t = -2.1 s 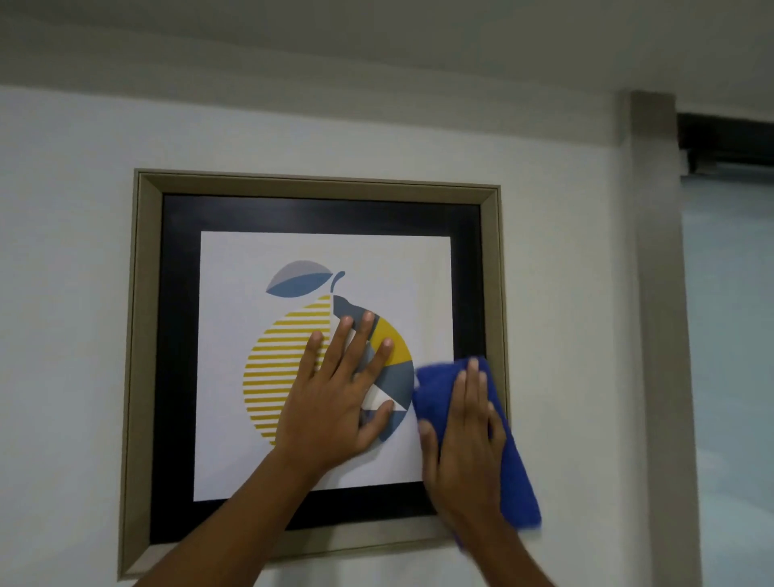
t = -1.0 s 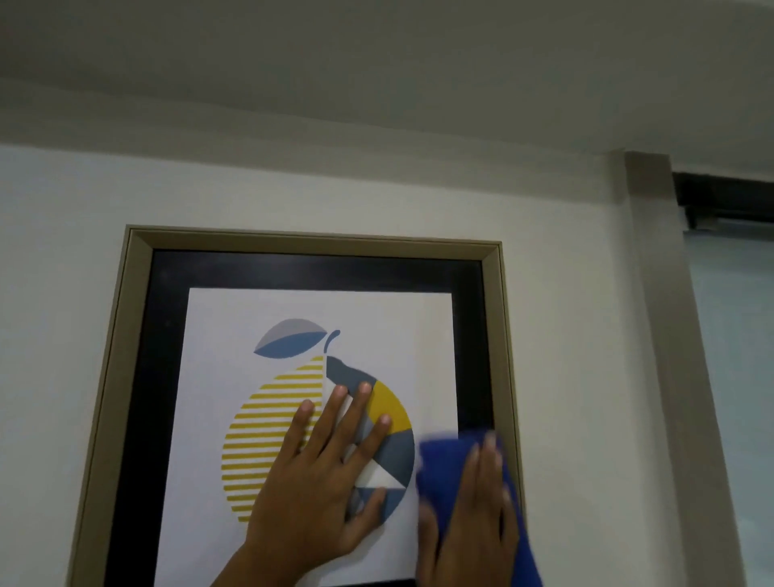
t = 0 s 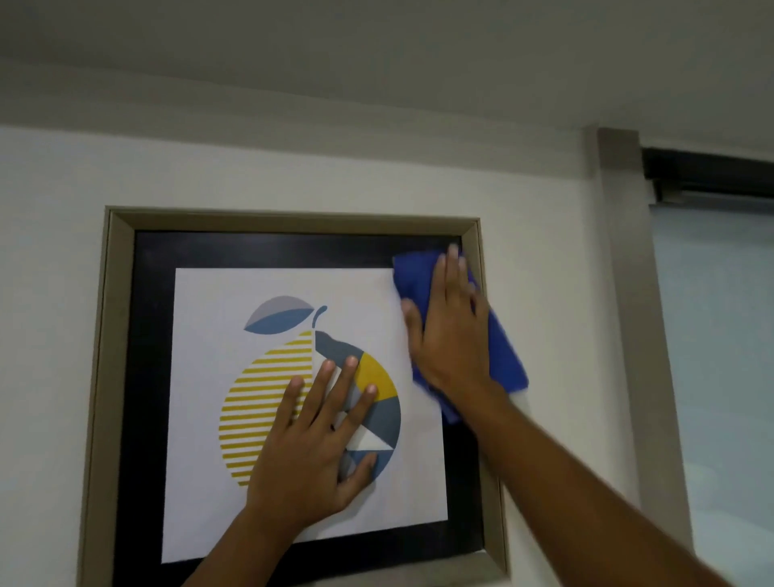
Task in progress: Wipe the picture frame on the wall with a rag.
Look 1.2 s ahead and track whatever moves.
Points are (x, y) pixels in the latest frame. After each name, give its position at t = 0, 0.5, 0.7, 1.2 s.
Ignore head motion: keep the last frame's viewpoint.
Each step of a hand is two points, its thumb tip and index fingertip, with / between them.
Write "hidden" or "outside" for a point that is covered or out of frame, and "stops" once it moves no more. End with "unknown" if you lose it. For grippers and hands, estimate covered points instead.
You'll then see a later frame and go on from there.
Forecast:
blue rag: (457, 334) (469, 524) (485, 540) outside
left hand: (374, 449)/(368, 380) (374, 446)/(369, 377) (413, 515)/(414, 441) outside
right hand: (410, 291)/(448, 251) (416, 505)/(460, 450) (444, 536)/(460, 470) outside

